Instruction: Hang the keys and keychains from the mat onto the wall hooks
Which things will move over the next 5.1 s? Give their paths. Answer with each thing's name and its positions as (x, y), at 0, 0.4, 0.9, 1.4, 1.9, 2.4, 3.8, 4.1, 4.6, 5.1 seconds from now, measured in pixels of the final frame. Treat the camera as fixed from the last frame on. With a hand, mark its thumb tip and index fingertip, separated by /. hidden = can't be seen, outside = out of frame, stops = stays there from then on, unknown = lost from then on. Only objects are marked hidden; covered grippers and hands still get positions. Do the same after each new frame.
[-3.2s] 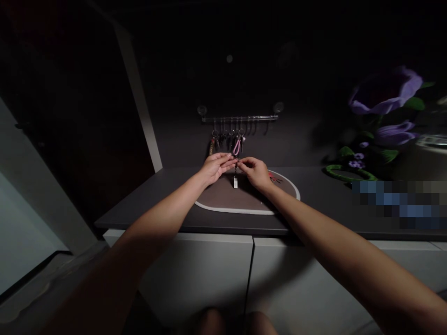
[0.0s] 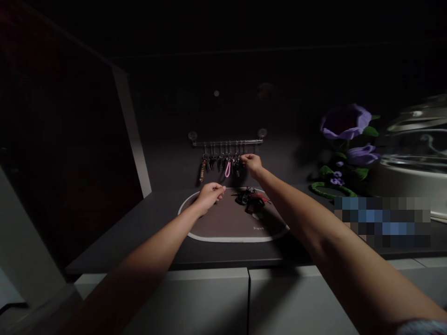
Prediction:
key with slim red tag: (256, 196) (256, 196) (256, 196) (256, 196) (256, 196) (256, 197) (248, 198) (242, 197) (232, 190) (229, 191)
left hand: (228, 187)/(224, 191) (227, 189)/(224, 192) (236, 190)/(236, 189) (242, 188)/(244, 187) (243, 191)/(245, 191) (250, 197)/(252, 196) (239, 191)/(240, 193) (234, 188)/(236, 190) (230, 181)/(233, 181) (230, 181)/(231, 179)
right hand: (240, 156)/(241, 158) (242, 153)/(244, 156) (253, 158)/(254, 161) (258, 180)/(257, 181) (258, 187)/(256, 186) (259, 188)/(257, 187) (255, 190)/(253, 190) (253, 191)/(251, 192) (249, 190)/(249, 191) (247, 187)/(248, 189)

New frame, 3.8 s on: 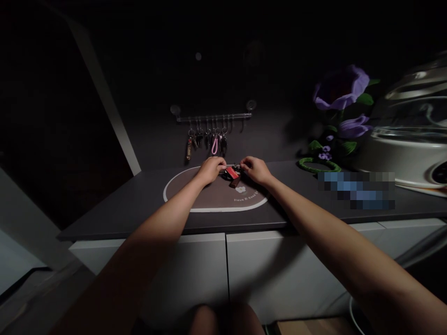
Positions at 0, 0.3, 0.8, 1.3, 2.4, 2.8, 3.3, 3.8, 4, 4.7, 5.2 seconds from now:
black keys with brown leather tag: (235, 180) (236, 179) (234, 177) (233, 176) (228, 175) (225, 171) (223, 153) (230, 139) (228, 140) (224, 138) (223, 139)
key with slim red tag: (231, 172) (225, 171) (215, 165) (212, 165) (215, 165) (215, 164) (218, 161) stops
left hand: (225, 166)/(227, 168) (220, 163)/(223, 165) (216, 157)/(219, 157) (216, 157)/(217, 154) (218, 158)/(219, 153) (219, 155)/(218, 151) (221, 151)/(222, 147) (224, 152)/(223, 149) (222, 153)/(221, 151) (218, 153)/(218, 150) (218, 154)/(218, 150)
right hand: (242, 165)/(240, 165) (239, 167)/(239, 167) (236, 165)/(237, 167) (235, 162)/(236, 165) (231, 164)/(234, 163) (233, 156)/(234, 156) (237, 140)/(237, 143) (236, 125)/(238, 129) (234, 124)/(235, 127) stops

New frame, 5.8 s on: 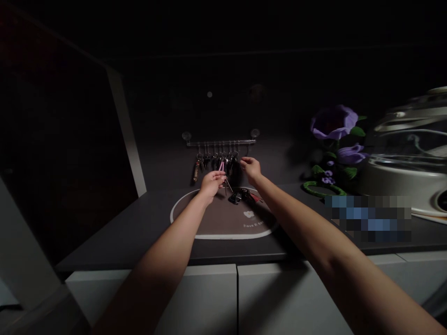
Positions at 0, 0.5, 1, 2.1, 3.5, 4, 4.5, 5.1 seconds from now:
key with slim red tag: (228, 185) (229, 185) (229, 185) (246, 167) (240, 162) stops
left hand: (226, 178)/(225, 174) (229, 178)/(230, 174) (229, 178)/(228, 174) (230, 180)/(228, 181) (228, 183)/(230, 184) (230, 187)/(231, 186) (235, 192)/(237, 190) (236, 191)/(238, 190)
right hand: (239, 161)/(241, 159) (232, 178)/(232, 178) (230, 181)/(231, 180) (245, 158)/(247, 161) (242, 156)/(242, 156) (246, 168)/(247, 166) (247, 187)/(245, 187) (244, 188)/(245, 190)

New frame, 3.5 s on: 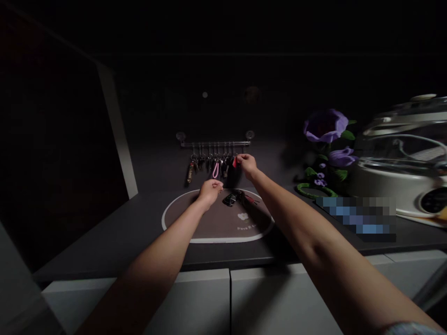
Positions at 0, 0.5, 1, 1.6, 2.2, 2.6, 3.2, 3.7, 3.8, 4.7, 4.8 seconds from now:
key bunch with red fob and braided strap: (238, 198) (238, 198) (237, 198) (236, 200) (235, 200) (231, 201) (230, 200) (231, 197) (231, 196) (245, 164) (245, 165)
left hand: (223, 185)/(224, 186) (225, 189)/(226, 188) (230, 194)/(231, 191) (231, 193)/(233, 191) (235, 187)/(235, 184) (233, 185)/(233, 185) (230, 184)/(231, 184) (230, 181)/(231, 181) (229, 180)/(230, 179) (225, 180)/(228, 185) (225, 180)/(228, 185)
right hand: (237, 157)/(237, 157) (241, 169)/(241, 167) (242, 189)/(240, 188) (239, 190)/(240, 192) (236, 179)/(234, 182) (234, 183)/(232, 182) (234, 184)/(236, 181) (234, 182)/(235, 184) (235, 181)/(236, 183) (248, 150)/(249, 153) (249, 150)/(248, 153)

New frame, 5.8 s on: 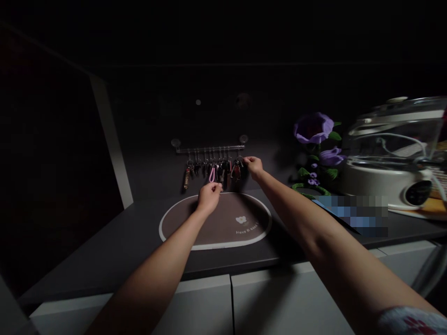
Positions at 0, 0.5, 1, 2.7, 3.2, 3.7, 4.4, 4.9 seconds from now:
keychain with brown wooden pendant: (186, 178) (186, 178) (186, 178) hidden hidden hidden (177, 211) (182, 216)
keychain with pink loop strap: (212, 174) (212, 174) (212, 174) (212, 173) (214, 161) (210, 148) (201, 196) (203, 201)
key with small white tag: hidden hidden hidden hidden hidden (207, 166) (204, 215) (204, 215)
black keys with brown leather tag: (224, 175) (224, 175) (224, 175) (223, 177) (225, 161) (224, 152) (240, 204) (238, 205)
key bunch with red fob and braided strap: (238, 170) (237, 172) (237, 172) (231, 170) (230, 158) (226, 144) (226, 205) (225, 209)
small bunch of dark keys: (196, 169) (196, 169) (196, 169) hidden (207, 160) (208, 147) (197, 214) (193, 214)
left hand: (221, 184)/(223, 188) (219, 188)/(201, 160) (202, 228)/(185, 187) (203, 158)/(209, 163) (202, 154)/(212, 152) (207, 137)/(211, 138) (198, 196)/(196, 191) (209, 164)/(208, 165)
right hand: (245, 159)/(243, 160) (228, 182)/(242, 160) (229, 221)/(241, 181) (231, 156)/(223, 165) (235, 146)/(230, 152) (228, 130)/(225, 139) (231, 198)/(232, 192) (209, 166)/(210, 167)

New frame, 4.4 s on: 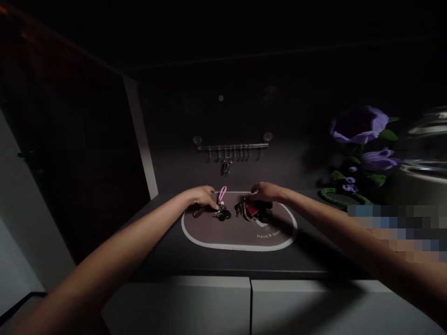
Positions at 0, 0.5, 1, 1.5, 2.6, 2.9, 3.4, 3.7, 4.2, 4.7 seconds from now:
keychain with brown wooden pendant: (198, 207) (203, 213) (203, 213) (203, 213) (203, 213) (203, 213) (207, 212) (210, 212) (203, 213) (204, 209)
left hand: (218, 195)/(217, 190) (230, 162)/(229, 164) (231, 166)/(232, 166) (219, 178)/(207, 193) (214, 176)/(212, 187) (212, 185)/(214, 186) (214, 208)/(220, 203) (212, 204)/(218, 201) (212, 196)/(213, 196) (210, 193)/(211, 189)
right hand: (252, 199)/(253, 194) (230, 165)/(230, 166) (233, 166)/(233, 169) (240, 194)/(247, 201) (236, 185)/(236, 193) (225, 184)/(223, 180) (222, 198)/(220, 199) (219, 201)/(218, 200) (214, 201)/(214, 202) (216, 195)/(214, 195)

